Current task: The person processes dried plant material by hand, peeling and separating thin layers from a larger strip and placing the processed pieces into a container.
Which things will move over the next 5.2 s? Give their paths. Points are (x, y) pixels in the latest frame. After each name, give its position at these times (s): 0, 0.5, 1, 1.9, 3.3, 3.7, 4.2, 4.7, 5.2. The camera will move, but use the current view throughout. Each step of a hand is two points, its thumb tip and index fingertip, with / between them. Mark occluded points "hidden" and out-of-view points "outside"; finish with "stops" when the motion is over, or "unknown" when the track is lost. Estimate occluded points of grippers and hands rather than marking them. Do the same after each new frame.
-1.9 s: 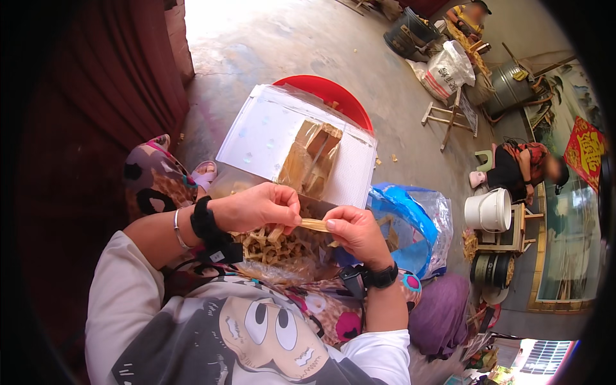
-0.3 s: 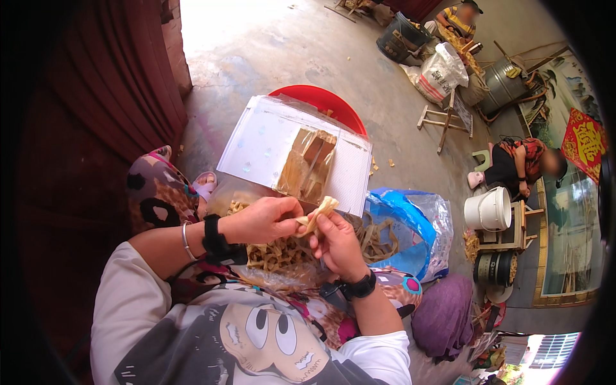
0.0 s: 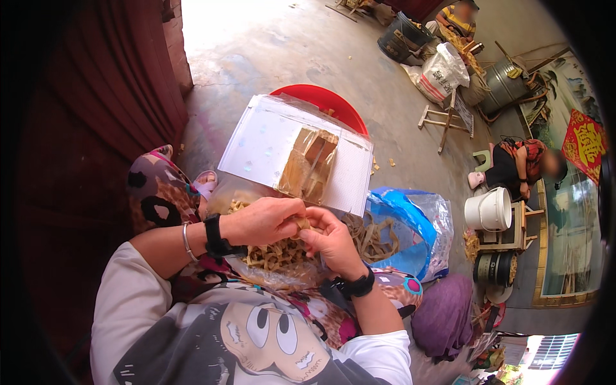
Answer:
long tan dried strip: (303, 223) (307, 216) (302, 229) (311, 190) (301, 221) (304, 220) (318, 210) (311, 218) (305, 231)
left hand: (293, 228)/(297, 219) (299, 223)/(291, 220) (302, 210)/(301, 220) (276, 187)/(285, 176) (295, 225)/(296, 220) (289, 222)/(293, 216) (304, 221)/(295, 219) (295, 219)/(286, 226) (299, 225)/(295, 226)
right hand: (303, 228)/(302, 214) (312, 221)/(301, 216) (321, 227)/(317, 226) (337, 193)/(339, 192) (303, 226)/(298, 216) (307, 227)/(296, 219) (326, 212)/(318, 218) (330, 221)/(324, 221) (313, 225)/(311, 227)

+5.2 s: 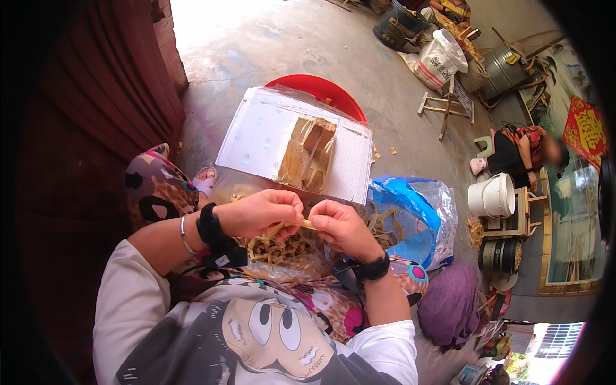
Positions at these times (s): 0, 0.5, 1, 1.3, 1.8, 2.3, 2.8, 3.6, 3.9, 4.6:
long tan dried strip: (306, 223) (312, 186) (306, 198) (310, 187) (312, 205) (302, 213) (304, 209) (309, 220) (302, 212) (302, 212)
left hand: (299, 217)/(295, 219) (287, 185)/(294, 176) (286, 199)/(302, 191) (275, 180)/(276, 175) (303, 214)/(312, 213) (293, 213)/(298, 206) (292, 214)/(290, 212) (303, 212)/(298, 217) (286, 211)/(286, 208) (289, 207)/(304, 199)
right hand: (314, 217)/(312, 219) (326, 197)/(326, 197) (309, 205)/(301, 211) (331, 215)/(318, 205) (314, 211)/(307, 198) (301, 219)/(300, 207) (309, 212)/(298, 212) (309, 203)/(310, 203) (316, 211)/(316, 214) (300, 220)/(294, 228)

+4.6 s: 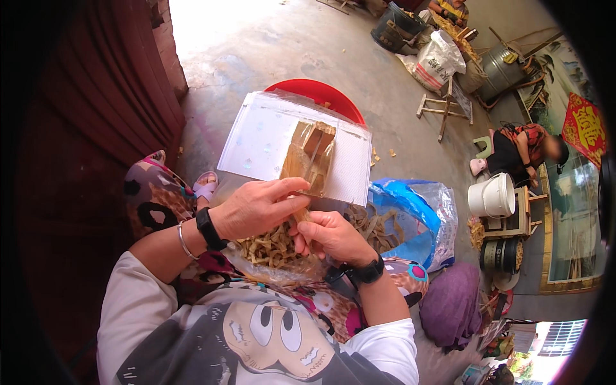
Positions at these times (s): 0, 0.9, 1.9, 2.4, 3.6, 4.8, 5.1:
long tan dried strip: (302, 216) (317, 209) (300, 215) (306, 211) (303, 228) (313, 213) (320, 176)
left hand: (290, 210)/(304, 202) (304, 221)/(309, 208) (288, 213)/(291, 203) (301, 223)/(296, 212) (295, 226)/(301, 225) (300, 210)/(300, 211) (291, 176)/(299, 169)
right hand: (300, 224)/(295, 232) (322, 204)/(311, 205) (303, 227)/(294, 218) (308, 218)/(298, 202) (316, 229)/(315, 234) (328, 214)/(323, 218) (335, 188)/(336, 183)

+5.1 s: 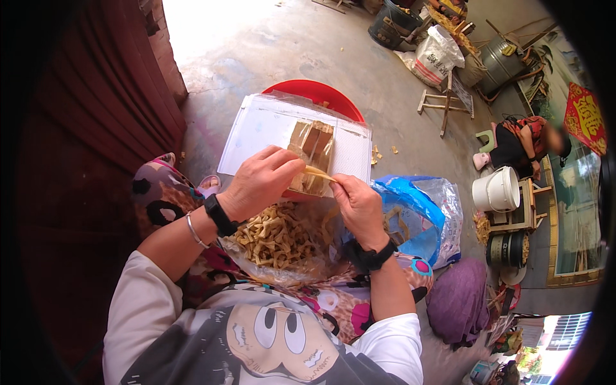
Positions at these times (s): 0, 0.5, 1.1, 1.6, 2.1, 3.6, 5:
long tan dried strip: (319, 174) (310, 184) (359, 206) (325, 216) (312, 209) (302, 216) (304, 227)
left hand: (290, 176)/(298, 168) (280, 187)/(288, 179) (263, 174)/(266, 163) (276, 193)/(289, 179) (271, 198)/(272, 195) (293, 220)/(285, 217) (296, 221)/(292, 222)
right hand: (335, 186)/(335, 181) (323, 196)/(325, 195) (363, 182)/(363, 185) (333, 208)/(323, 219) (335, 227)/(321, 226) (306, 223)/(294, 221) (314, 222)/(312, 220)

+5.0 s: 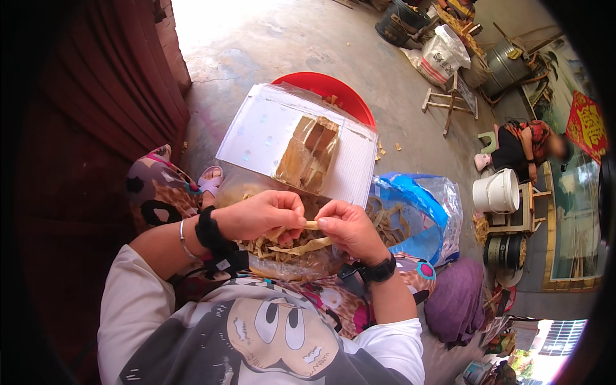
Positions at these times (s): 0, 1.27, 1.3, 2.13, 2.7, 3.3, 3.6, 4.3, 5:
long tan dried strip: (311, 226) (312, 209) (314, 211) (317, 210) (306, 214) (318, 212) (308, 222) (329, 229) (330, 229)
left hand: (303, 219)/(299, 221) (284, 191)/(292, 178) (281, 186)/(289, 173) (303, 223)/(309, 212) (297, 210)/(297, 202) (297, 208)/(290, 220) (306, 212)/(309, 214) (295, 217)/(299, 220) (293, 218)/(298, 211)
right hand: (321, 220)/(319, 219) (325, 227)/(316, 222) (327, 228)/(318, 223) (328, 207)/(316, 206) (310, 227)/(301, 216) (337, 211)/(329, 205) (321, 219)/(315, 204) (341, 236)/(320, 217) (335, 230)/(321, 226)

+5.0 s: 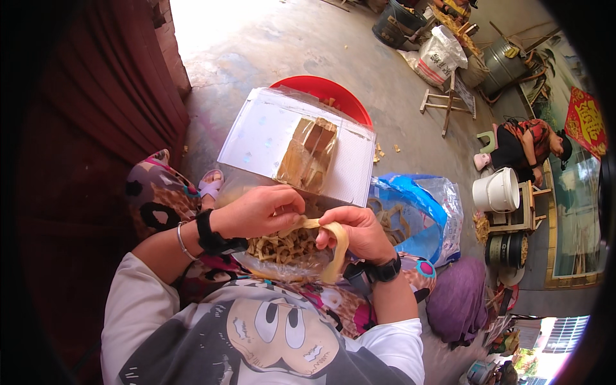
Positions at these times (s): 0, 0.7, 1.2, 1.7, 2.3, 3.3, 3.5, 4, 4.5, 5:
long tan dried strip: (329, 228) (317, 211) (309, 209) (320, 208) (310, 216) (318, 216) (310, 211) (314, 204) (312, 216) (310, 168)
left hand: (292, 218)/(297, 210) (289, 200)/(303, 187) (303, 209)/(304, 228) (305, 222)/(309, 213) (300, 217)/(305, 207) (310, 225)/(307, 209) (306, 224)/(298, 214) (286, 193)/(279, 218) (302, 216)/(300, 217) (292, 167)/(292, 162)
right hand: (333, 229)/(320, 225) (331, 219)/(322, 228) (315, 218)/(310, 202) (329, 201)/(317, 208) (312, 223)/(305, 210) (331, 221)/(308, 210) (321, 220)/(303, 211) (346, 205)/(335, 201) (324, 210)/(322, 210) (325, 172)/(325, 170)

